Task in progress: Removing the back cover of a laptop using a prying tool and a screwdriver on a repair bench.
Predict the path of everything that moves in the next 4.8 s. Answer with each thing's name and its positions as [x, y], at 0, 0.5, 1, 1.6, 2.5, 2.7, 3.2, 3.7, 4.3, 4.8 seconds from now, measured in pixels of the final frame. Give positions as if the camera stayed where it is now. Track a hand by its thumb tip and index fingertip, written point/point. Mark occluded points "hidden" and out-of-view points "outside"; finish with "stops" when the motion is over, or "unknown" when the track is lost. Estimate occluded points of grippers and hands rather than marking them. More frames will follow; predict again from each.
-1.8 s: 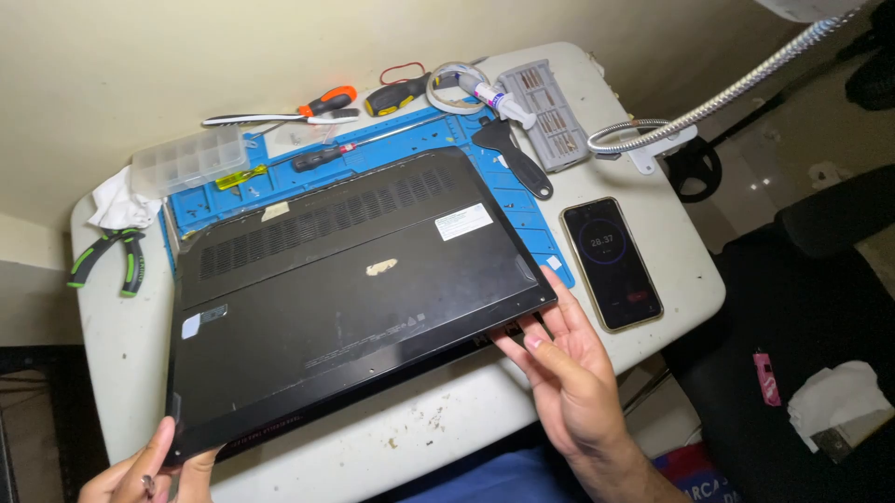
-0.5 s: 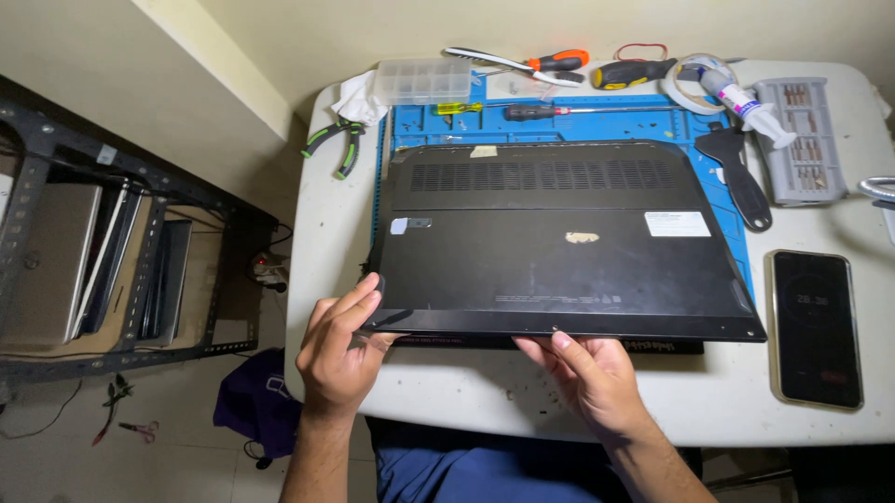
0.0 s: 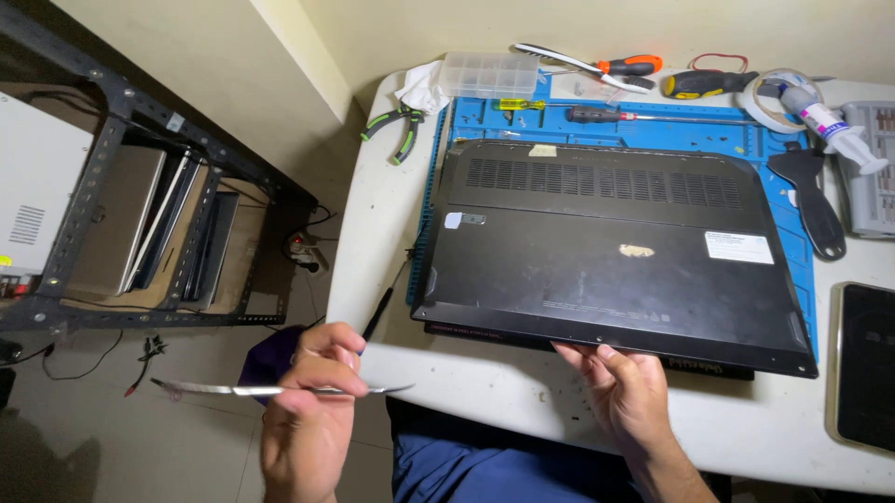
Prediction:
flat metal prying tool: [280, 390] [456, 360] [511, 326] [579, 312] [601, 447] [554, 449] [555, 405] [554, 405] [513, 397] [528, 312]
left hand: [280, 393]/[362, 393] [510, 363]/[507, 361] [571, 342]/[565, 338] [585, 343]/[599, 344] [609, 407]/[603, 417] [571, 416]/[591, 424] [526, 416]/[530, 415] [528, 419]/[553, 434] [579, 393]/[587, 384] [575, 337]/[579, 337]
right hand: [600, 348]/[579, 359] [586, 352]/[565, 359] [567, 358]/[550, 355] [569, 363]/[562, 340] [577, 371]/[571, 352] [580, 371]/[570, 355] [600, 361]/[581, 371] [589, 366]/[573, 344] [592, 379]/[575, 366] [635, 352]/[608, 351]

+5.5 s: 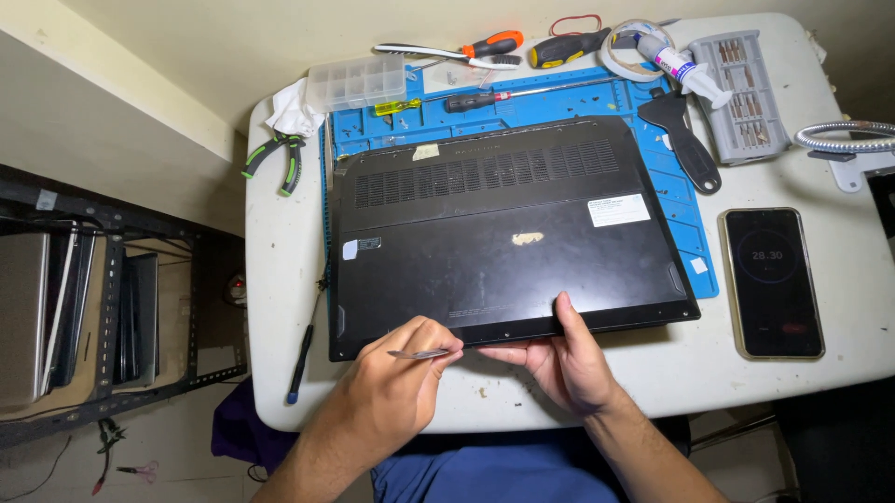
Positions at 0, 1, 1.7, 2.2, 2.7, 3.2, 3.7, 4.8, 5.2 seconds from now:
flat metal prying tool: [425, 354] [453, 426] [376, 449] [477, 396] [499, 393] [535, 390] [575, 424] [575, 423] [547, 419]
left hand: [442, 344]/[446, 358] [463, 391]/[457, 403] [435, 405]/[418, 401] [531, 365]/[525, 361] [552, 363]/[549, 360] [562, 356]/[567, 363] [584, 393]/[570, 404] [590, 380]/[578, 397] [594, 376]/[595, 374]
right hand: [560, 291]/[489, 298] [515, 340]/[523, 356] [515, 338]/[504, 332] [553, 335]/[560, 328] [594, 326]/[600, 351] [595, 326]/[599, 352] [595, 330]/[602, 354] [594, 327]/[617, 293] [590, 329]/[616, 292]

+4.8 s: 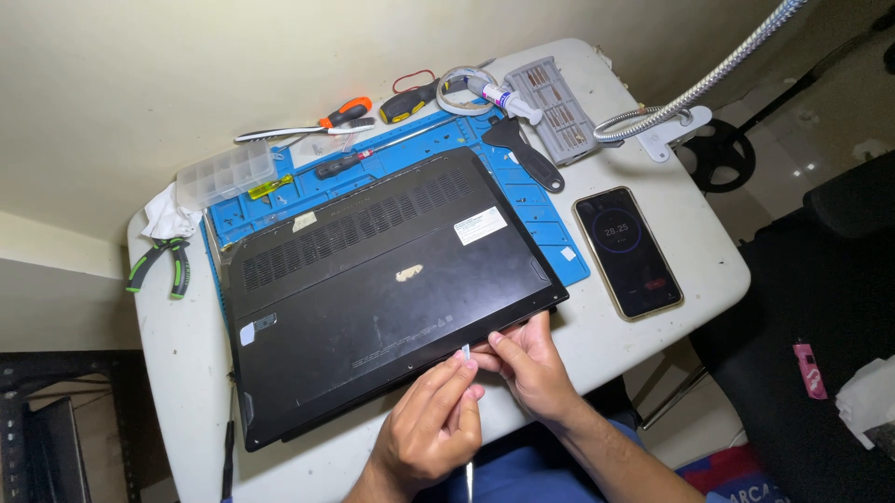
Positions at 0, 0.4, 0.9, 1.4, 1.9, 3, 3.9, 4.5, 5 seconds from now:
flat metal prying tool: [468, 430] [438, 435] [432, 373] [428, 366] [498, 377] [467, 430] [506, 425] [511, 425] [539, 413]
left hand: [474, 387]/[466, 405] [471, 382]/[471, 380] [472, 352]/[473, 359] [474, 348]/[474, 346] [473, 362]/[493, 364] [473, 385]/[481, 376] [510, 362]/[501, 382] [517, 366]/[510, 383] [546, 350]/[543, 369]
right hand: [492, 334]/[505, 298] [488, 337]/[503, 297] [489, 335]/[505, 316] [490, 337]/[504, 295] [489, 335]/[507, 321] [560, 293]/[551, 254] [524, 321]/[547, 253] [520, 319]/[546, 251] [548, 307]/[550, 256]

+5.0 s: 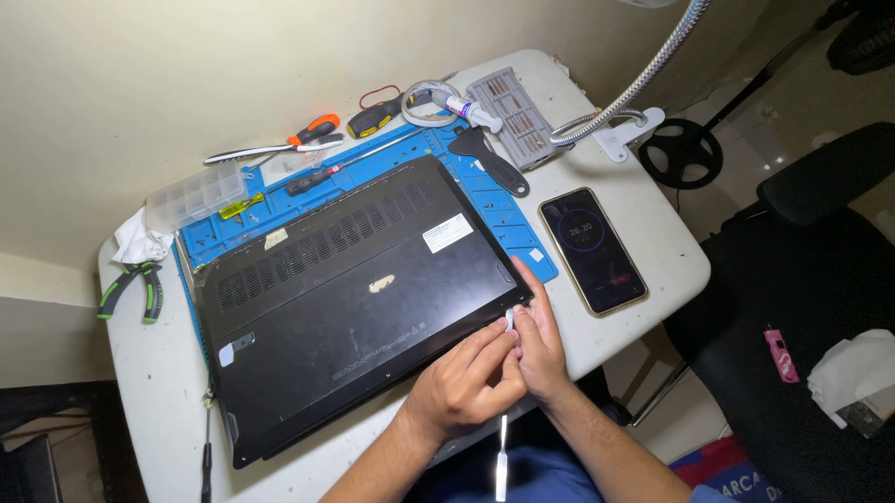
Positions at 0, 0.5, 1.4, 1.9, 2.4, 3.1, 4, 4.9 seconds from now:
black laptop: [362, 302] [363, 302] [364, 304] [363, 300] [361, 293] [389, 298] [393, 312] [369, 307]
flat metal prying tool: [505, 411] [537, 397] [545, 400] [514, 444] [188, 452] [247, 433] [297, 450] outside
left hand: [509, 349]/[507, 368] [523, 336]/[528, 353] [535, 336]/[533, 357] [521, 393]/[512, 405] [219, 441]/[222, 411] [270, 437]/[296, 440] [317, 462]/[342, 448] outside
right hand: [517, 308]/[516, 259] [537, 302]/[513, 257] [540, 306]/[516, 258] [519, 318]/[520, 260] [512, 306]/[516, 273] [541, 271]/[520, 245] [420, 443]/[425, 417] [417, 437]/[416, 435]

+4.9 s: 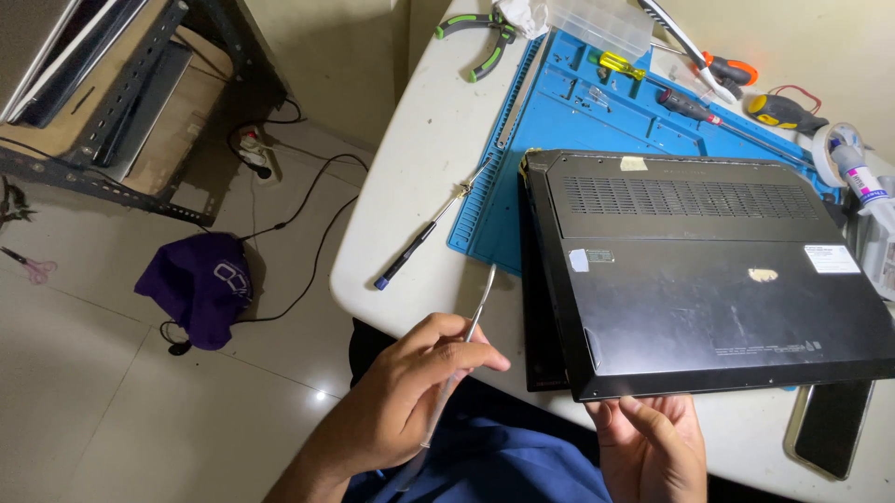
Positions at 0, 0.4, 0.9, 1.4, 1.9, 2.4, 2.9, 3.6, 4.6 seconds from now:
flat metal prying tool: [454, 374] [442, 340] [448, 344] [436, 344] [439, 343] [448, 342] [457, 315] [458, 331] [437, 280]
left hand: [462, 365]/[502, 365] [436, 341]/[494, 344] [447, 342]/[498, 346] [468, 345]/[494, 346] [472, 337]/[494, 353] [468, 343]/[473, 374] [474, 332]/[466, 368] [474, 337]/[479, 372] [442, 277]/[464, 300]
right hand: [622, 400]/[619, 396] [604, 389]/[610, 377] [584, 386]/[577, 386] [583, 387]/[575, 394] [578, 385]/[571, 392] [577, 385]/[569, 394] [573, 384]/[568, 397] [569, 386]/[575, 411] [581, 382]/[582, 381]

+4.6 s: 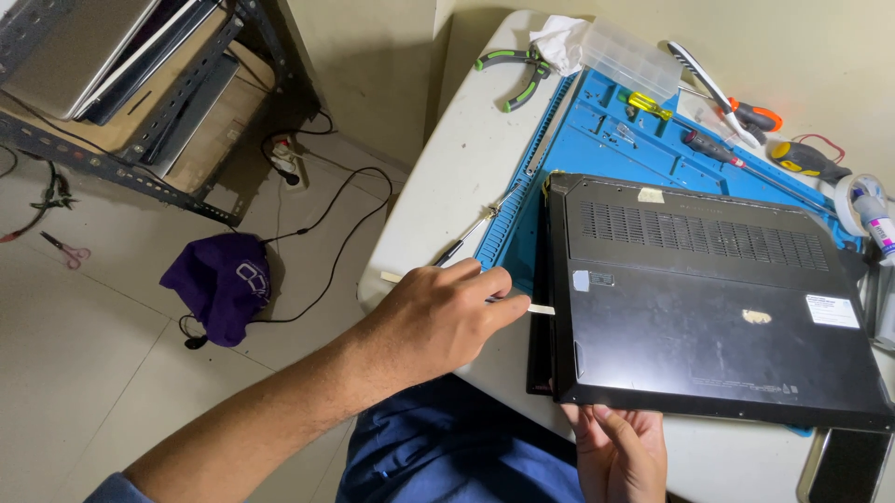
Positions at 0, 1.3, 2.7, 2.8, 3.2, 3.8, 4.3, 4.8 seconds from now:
flat metal prying tool: [468, 293] [470, 284] [481, 271] [481, 271] [476, 277] [535, 229] [586, 188] [547, 208]
left hand: [473, 291]/[493, 315] [482, 282]/[506, 278] [510, 277]/[521, 281] [508, 278]/[508, 293] [508, 282]/[512, 289] [546, 267]/[544, 292] [569, 256]/[572, 296] [572, 285]/[569, 317]
right hand: [596, 405]/[597, 404] [593, 407]/[599, 392] [607, 412]/[634, 419] [611, 410]/[624, 416] [613, 407]/[620, 419] [611, 408]/[629, 415] [612, 408]/[640, 419] [602, 408]/[608, 387]

